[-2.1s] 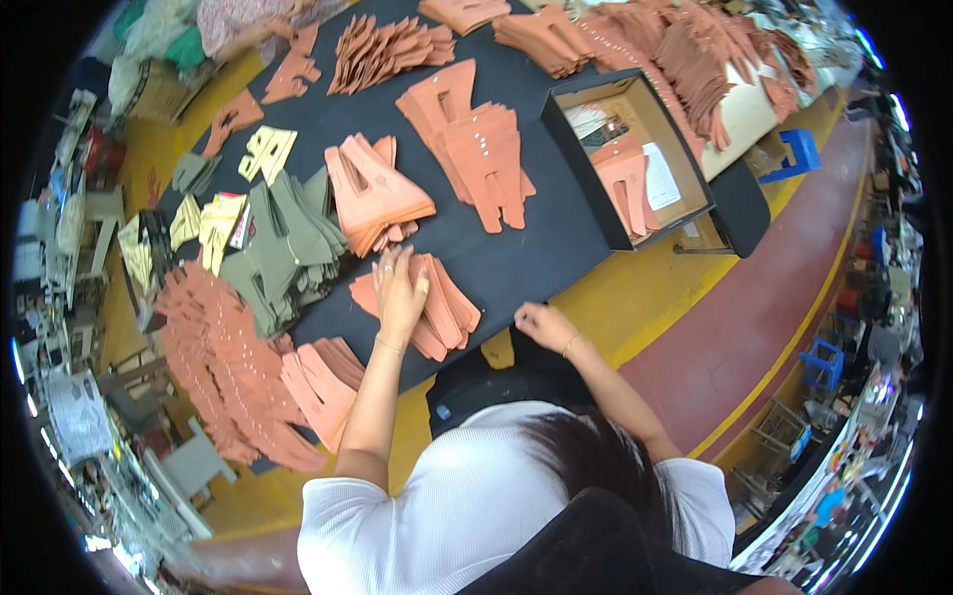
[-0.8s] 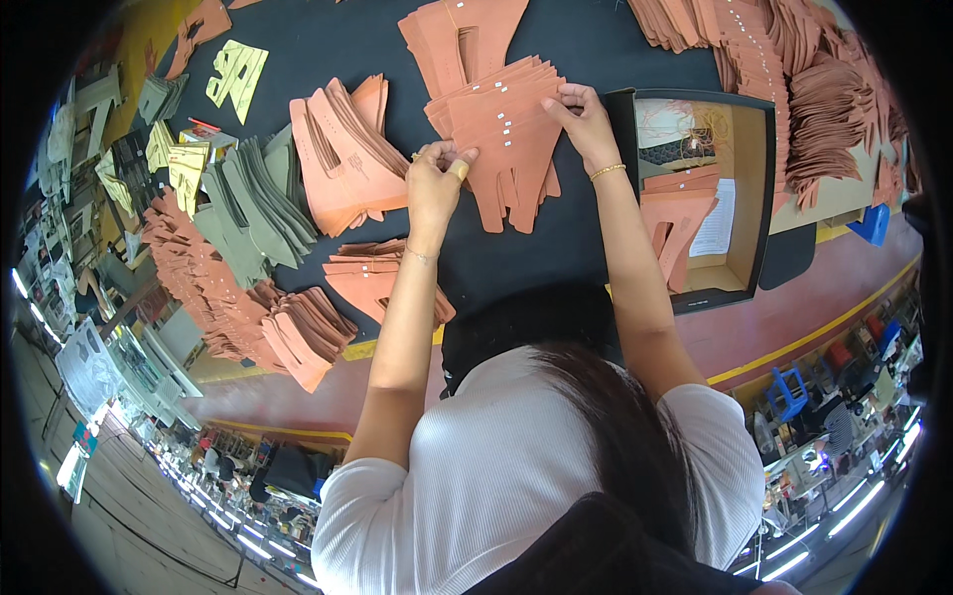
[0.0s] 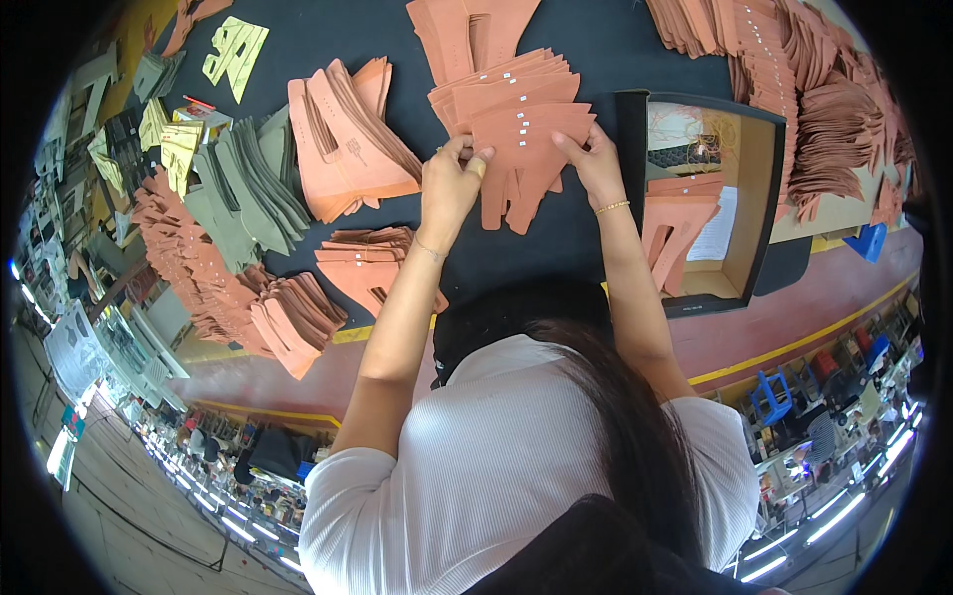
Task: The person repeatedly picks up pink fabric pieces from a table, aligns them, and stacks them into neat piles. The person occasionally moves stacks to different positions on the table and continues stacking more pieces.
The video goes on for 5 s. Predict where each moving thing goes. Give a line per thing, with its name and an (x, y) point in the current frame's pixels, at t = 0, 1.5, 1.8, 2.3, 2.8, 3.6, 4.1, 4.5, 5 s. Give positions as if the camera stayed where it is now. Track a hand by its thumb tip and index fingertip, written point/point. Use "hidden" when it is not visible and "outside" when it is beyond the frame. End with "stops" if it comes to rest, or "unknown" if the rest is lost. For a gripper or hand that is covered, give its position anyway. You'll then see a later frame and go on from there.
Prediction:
left hand: (488, 151)/(478, 145) (486, 167)/(469, 160) (485, 164)/(466, 157) (490, 155)/(476, 144) (484, 144)/(453, 128) (503, 162)/(483, 150) (511, 170)/(496, 159) (506, 169)/(494, 161) (497, 161)/(475, 148)

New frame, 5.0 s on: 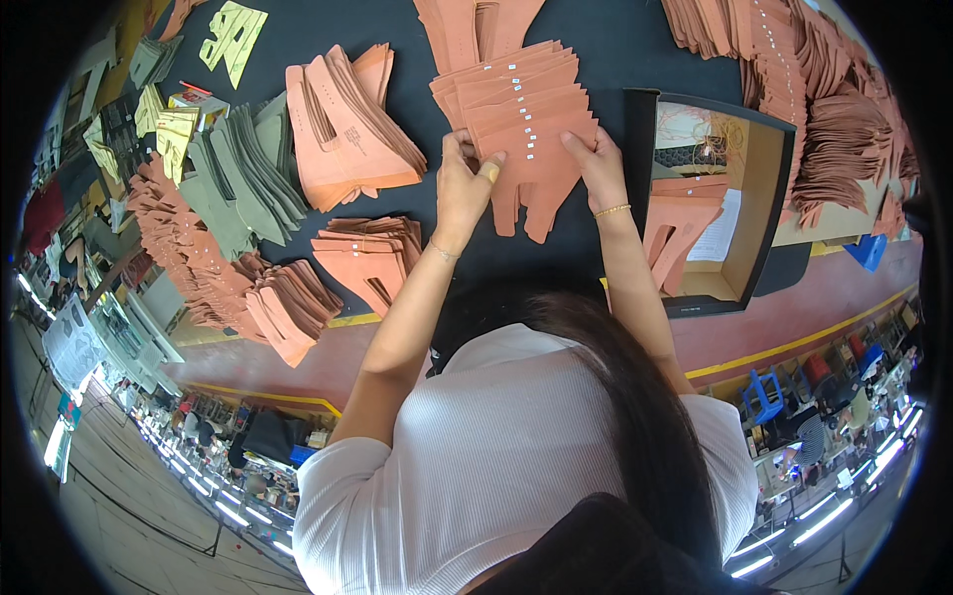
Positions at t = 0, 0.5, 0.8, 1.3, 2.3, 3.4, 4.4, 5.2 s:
left hand: (500, 153)/(477, 138) (483, 142)/(474, 134) (491, 139)/(481, 135) (507, 158)/(489, 143) (490, 153)/(453, 111) (488, 145)/(480, 142) (494, 145)/(480, 130) (470, 142)/(452, 109)
right hand: (563, 133)/(567, 123) (564, 129)/(566, 116) (566, 124)/(568, 110) (562, 121)/(563, 111) (557, 134)/(557, 121) (558, 142)/(560, 129) (567, 141)/(566, 128) (546, 157)/(547, 148)

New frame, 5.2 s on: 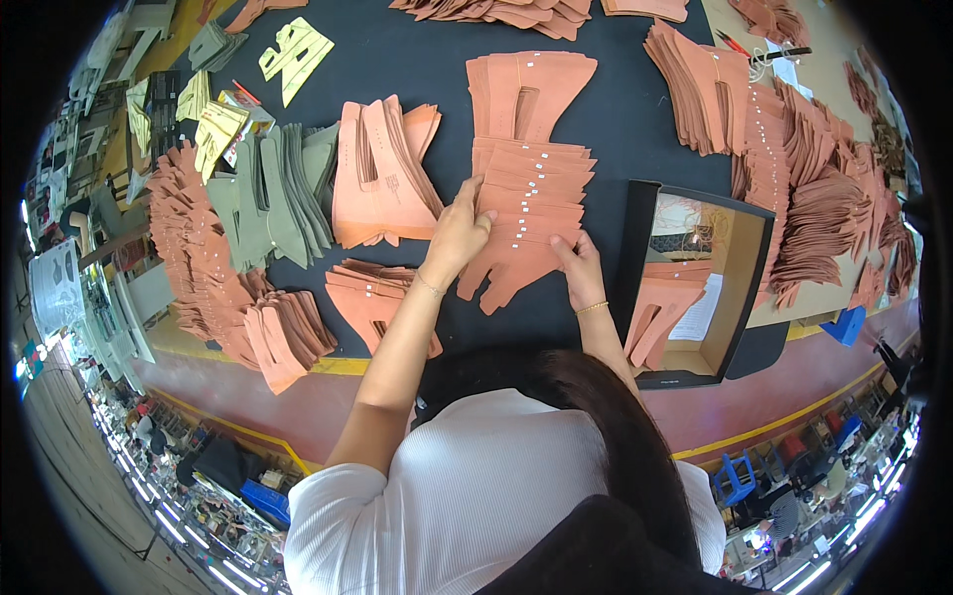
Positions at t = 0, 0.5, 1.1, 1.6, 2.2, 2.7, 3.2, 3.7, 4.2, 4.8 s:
left hand: (490, 211)/(479, 178) (496, 200)/(481, 186) (492, 203)/(486, 193) (492, 195)/(477, 178) (508, 192)/(494, 187) (502, 191)/(498, 183) (487, 187)/(471, 183) (487, 194)/(473, 182) (505, 198)/(499, 190) (498, 205)/(490, 199)

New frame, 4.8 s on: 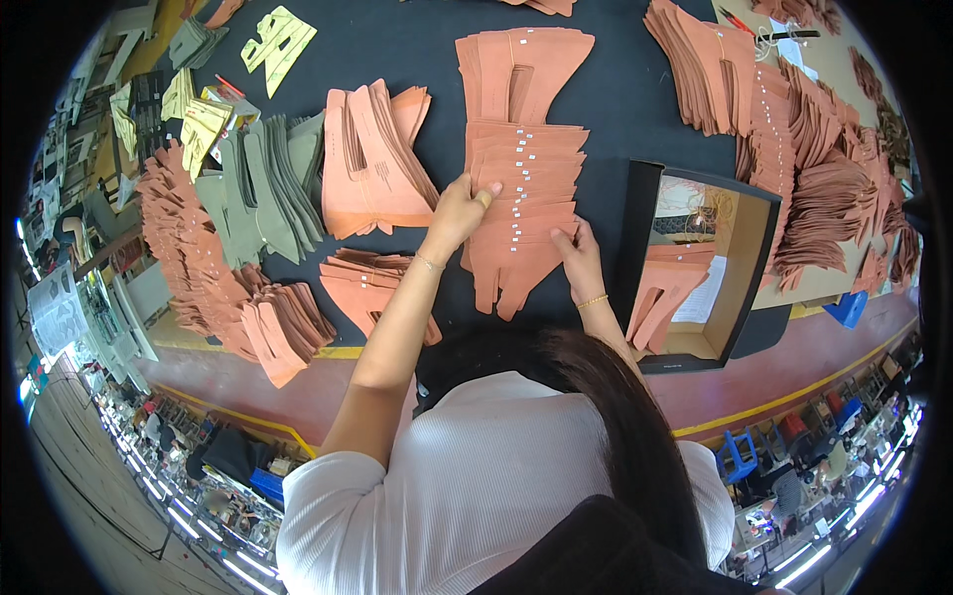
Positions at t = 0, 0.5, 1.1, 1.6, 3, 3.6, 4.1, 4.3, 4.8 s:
fanned stack of pink fabric pieces: (520, 205) (517, 204) (516, 205) (516, 204) (517, 216) (519, 216) (536, 227) (569, 239) (554, 265)
left hand: (494, 187)/(485, 180) (498, 181)/(482, 173) (496, 182)/(476, 169) (499, 171)/(486, 160) (494, 180)/(488, 160) (482, 162)/(467, 162) (501, 199)/(493, 201) (539, 222)/(522, 214) (357, 296)/(336, 283)
right hand: (554, 228)/(559, 214) (552, 228)/(559, 214) (549, 233)/(554, 219) (567, 183)/(581, 167) (552, 167)/(567, 154) (559, 141)/(578, 130) (568, 145)/(585, 142) (591, 160)/(605, 142) (407, 282)/(409, 254)

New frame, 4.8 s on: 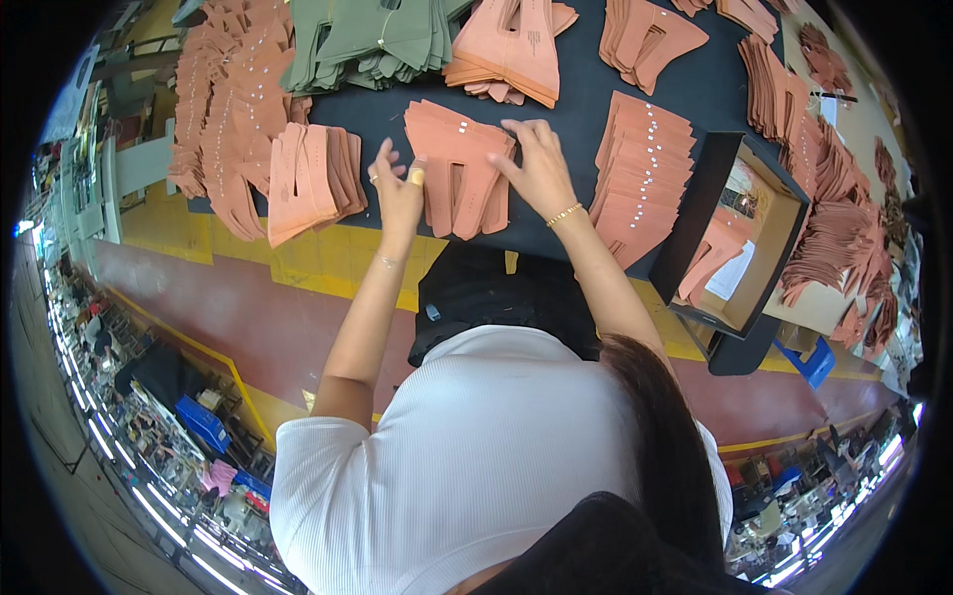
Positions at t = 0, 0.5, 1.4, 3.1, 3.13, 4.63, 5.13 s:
stack of pink slotted fabric pieces: (459, 164) (450, 169) (423, 192) (414, 223) (404, 221) (441, 159) (447, 161)
left hand: (428, 156)/(401, 143) (422, 164)/(424, 150) (394, 197)/(412, 161) (404, 271)/(387, 175) (383, 255)/(372, 160) (419, 132)/(420, 127) (430, 136)/(433, 127)
right hand: (495, 154)/(508, 129) (459, 184)/(473, 142) (439, 226)/(447, 192) (522, 250)/(514, 246) (494, 252)/(487, 247) (785, 217)/(808, 216) (488, 168)/(495, 139)

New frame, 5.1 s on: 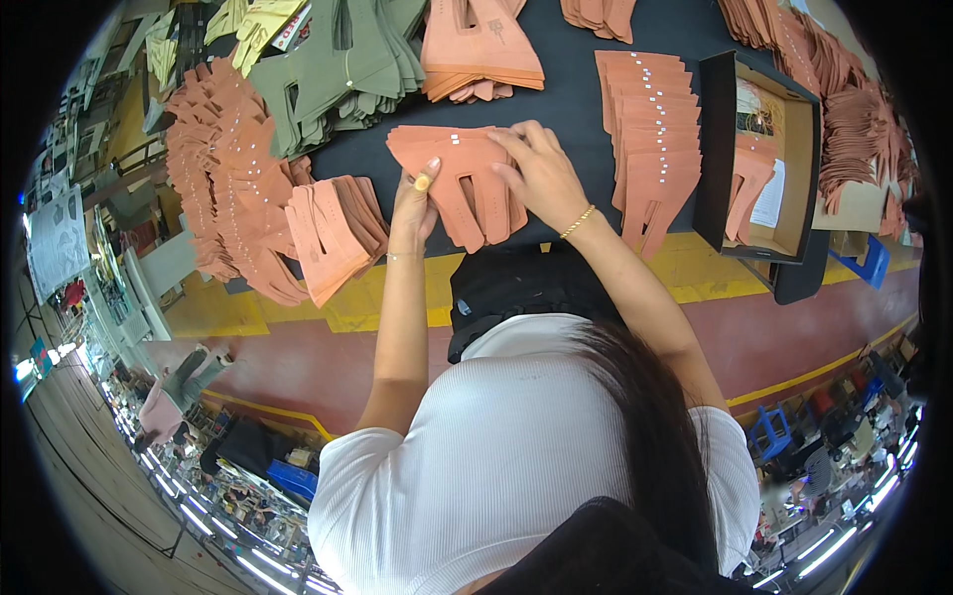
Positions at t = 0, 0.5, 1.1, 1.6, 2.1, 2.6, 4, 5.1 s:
stack of pink slotted fabric pieces: (459, 176) (456, 172) (466, 167) (469, 172) (470, 170) (451, 168) (500, 163) (500, 163)
single pink slotted fabric piece: hidden hidden hidden hidden hidden (488, 177) (547, 193) (552, 154)
left hand: (434, 157)/(435, 145) (433, 157)/(433, 143) (426, 152)/(428, 145) (422, 153)/(426, 145) (401, 150)/(425, 144) (410, 151)/(424, 143) (539, 190)/(528, 185) (627, 181)/(627, 169)
right hand: (501, 169)/(497, 139) (469, 176)/(471, 147) (469, 168)/(471, 148) (472, 161)/(477, 147) (471, 160)/(479, 149) (511, 171)/(511, 164) (661, 182)/(663, 173) (671, 196)/(668, 192)

